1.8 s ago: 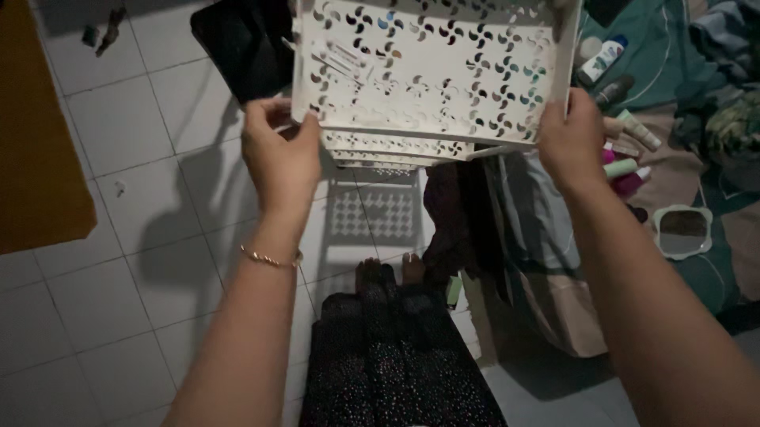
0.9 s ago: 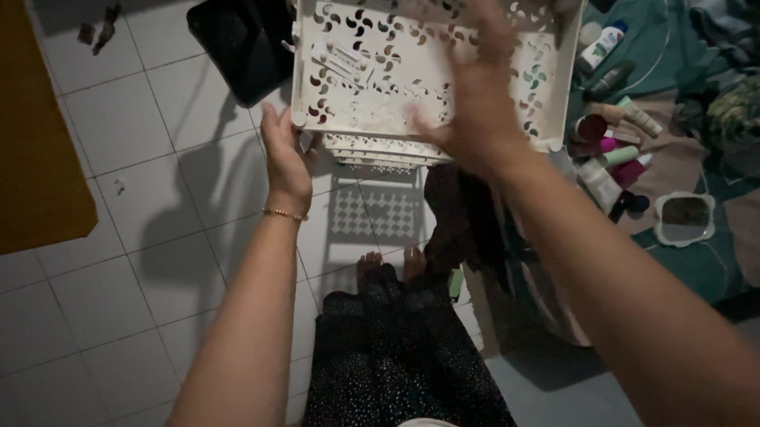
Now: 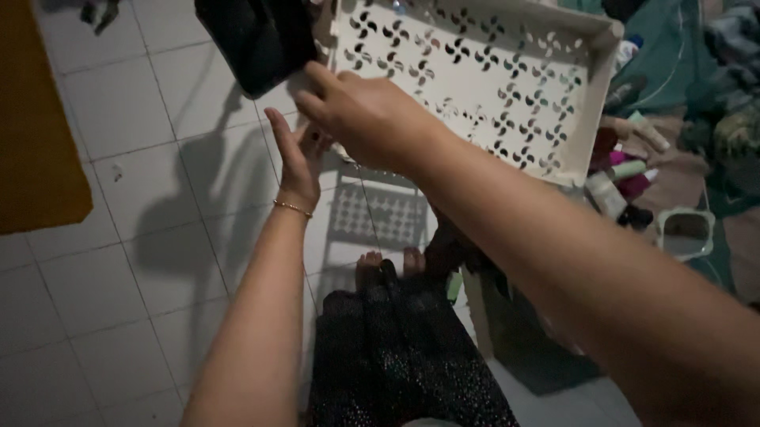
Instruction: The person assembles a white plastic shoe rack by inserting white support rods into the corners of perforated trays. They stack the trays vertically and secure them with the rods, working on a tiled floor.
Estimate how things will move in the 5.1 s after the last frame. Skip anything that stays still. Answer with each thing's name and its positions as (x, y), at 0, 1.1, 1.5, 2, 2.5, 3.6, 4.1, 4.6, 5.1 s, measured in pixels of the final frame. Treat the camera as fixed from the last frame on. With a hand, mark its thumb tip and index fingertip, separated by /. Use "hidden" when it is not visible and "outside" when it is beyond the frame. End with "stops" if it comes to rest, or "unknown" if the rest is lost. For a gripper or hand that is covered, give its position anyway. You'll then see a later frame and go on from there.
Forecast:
white perforated plastic tray: (470, 81) (449, 112) (449, 109) (460, 113) (443, 98) (432, 84) (436, 82) (441, 73) (441, 68)
left hand: (268, 112)/(339, 108) (333, 48)/(352, 12) (321, 39)/(334, 25) outside/(339, 20) (405, 175)/(336, 129) (468, 144)/(464, 116) (471, 140)/(467, 118) (465, 142)/(461, 125) (488, 175)/(491, 159)
right hand: (345, 128)/(316, 101) outside outside outside (599, 19)/(595, 35) outside/(586, 2) outside/(595, 3) outside/(593, 2) (609, 3)/(591, 20)

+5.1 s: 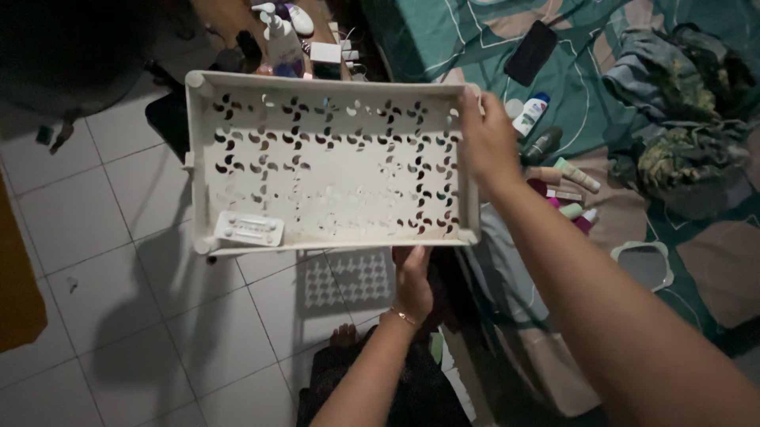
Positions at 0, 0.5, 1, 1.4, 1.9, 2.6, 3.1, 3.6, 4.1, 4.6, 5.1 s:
white perforated plastic tray: (335, 166) (333, 172) (290, 181) (92, 295) (93, 359) (201, 301) (212, 295) (215, 303) (208, 310) stops
left hand: (416, 250)/(417, 233) (450, 257)/(462, 237) (345, 286)/(359, 252) outside outside (166, 362)/(166, 359) (194, 350)/(189, 347) (200, 353)/(194, 351) (199, 359)/(195, 357) (205, 356)/(197, 355) (214, 343)/(189, 351)
right hand: (468, 95)/(464, 106) (468, 144)/(463, 174) (442, 131)/(429, 167) (231, 197)/(247, 233) (164, 276)/(182, 279) (235, 256)/(241, 253) (243, 256)/(245, 244) (245, 270)/(241, 259) (234, 274)/(228, 267) (240, 276)/(234, 269) (249, 279)/(243, 262)

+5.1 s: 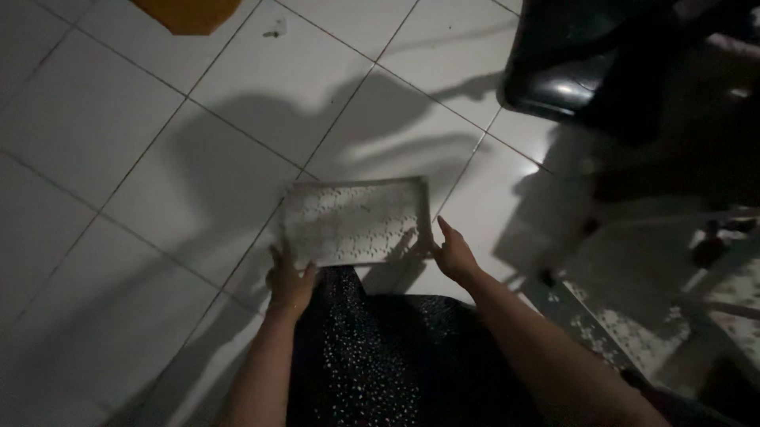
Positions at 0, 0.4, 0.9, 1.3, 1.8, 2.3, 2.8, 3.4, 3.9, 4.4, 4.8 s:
white support rod: hidden hidden hidden hidden hidden hidden hidden hidden hidden (491, 384) (394, 316)
left hand: (315, 258)/(284, 233) (337, 298)/(305, 248) unknown
right hand: (432, 242)/(443, 216) (490, 273)/(501, 236) unknown

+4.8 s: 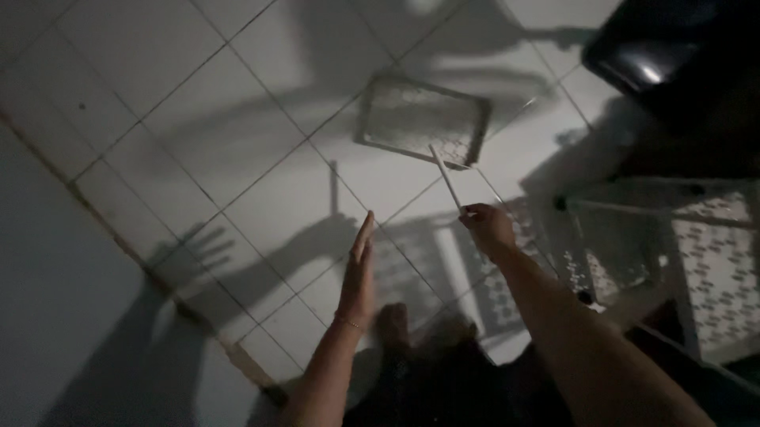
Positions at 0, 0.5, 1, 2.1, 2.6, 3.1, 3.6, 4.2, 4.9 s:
white support rod: (449, 184) (388, 183) (393, 206) stops
left hand: (369, 240)/(371, 212) (336, 196)/(339, 177) (335, 196)/(339, 180) unknown
right hand: (461, 220)/(467, 213) (407, 206)/(411, 201) (419, 203)/(423, 188) unknown

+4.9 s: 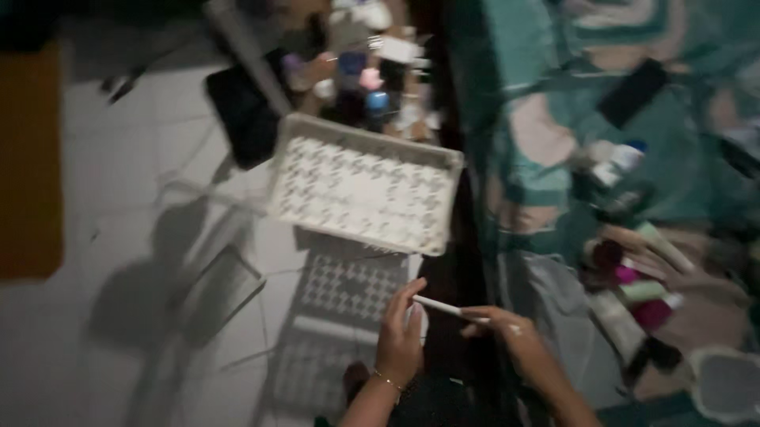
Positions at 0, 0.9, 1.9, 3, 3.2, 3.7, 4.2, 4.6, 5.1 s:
white support rod: (465, 313) (250, 349) (257, 374) stops
white support rod: (214, 195) (214, 195) (214, 195) (214, 195) (198, 192) (249, 186) (237, 201) stops
left hand: (417, 303)/(422, 282) outside (145, 422)/(145, 392) (88, 256)/(100, 146) (68, 253)/(90, 151) (252, 221)/(250, 201) (247, 227)/(245, 205) (264, 226)/(257, 210) (263, 224)/(256, 212)
right hand: (495, 312)/(467, 311) (283, 337)/(280, 334) (209, 326)/(216, 308) (164, 218)/(149, 159) (156, 212)/(150, 170) (205, 176)/(230, 211) (190, 205)/(223, 198) (197, 218)/(205, 215) (204, 223)/(206, 212)

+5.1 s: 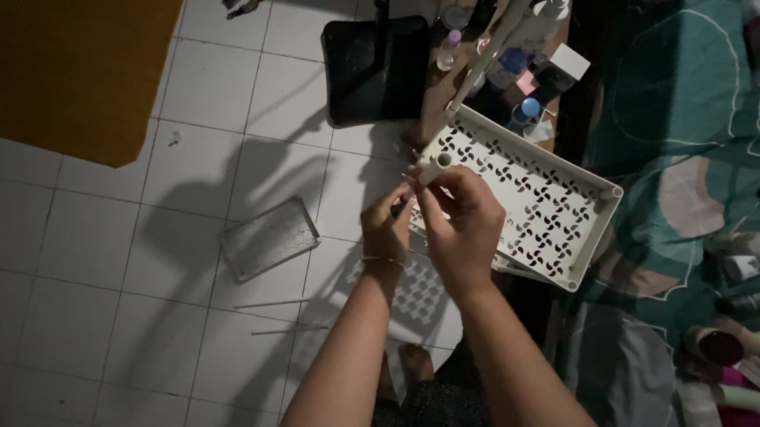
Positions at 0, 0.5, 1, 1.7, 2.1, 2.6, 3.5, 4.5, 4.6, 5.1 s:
white support rod: (430, 174) (438, 169) (336, 196) (109, 376) (230, 324) (263, 302) hidden (269, 273) stops
left hand: (412, 198)/(408, 182) (417, 201)/(411, 181) (222, 269)/(254, 226) outside outside/(97, 415) (179, 364)/(171, 354) outside (453, 93)/(441, 22) (457, 91)/(451, 19) (450, 115)/(440, 95)
right hand: (414, 185)/(422, 174) (424, 184)/(433, 136) (350, 179)/(333, 153) (115, 377)/(107, 374) (226, 331)/(228, 322) (260, 304)/(260, 303) (135, 264)/(147, 204) (561, 75)/(572, 11) (532, 69)/(553, 15) (468, 55)/(461, 53)

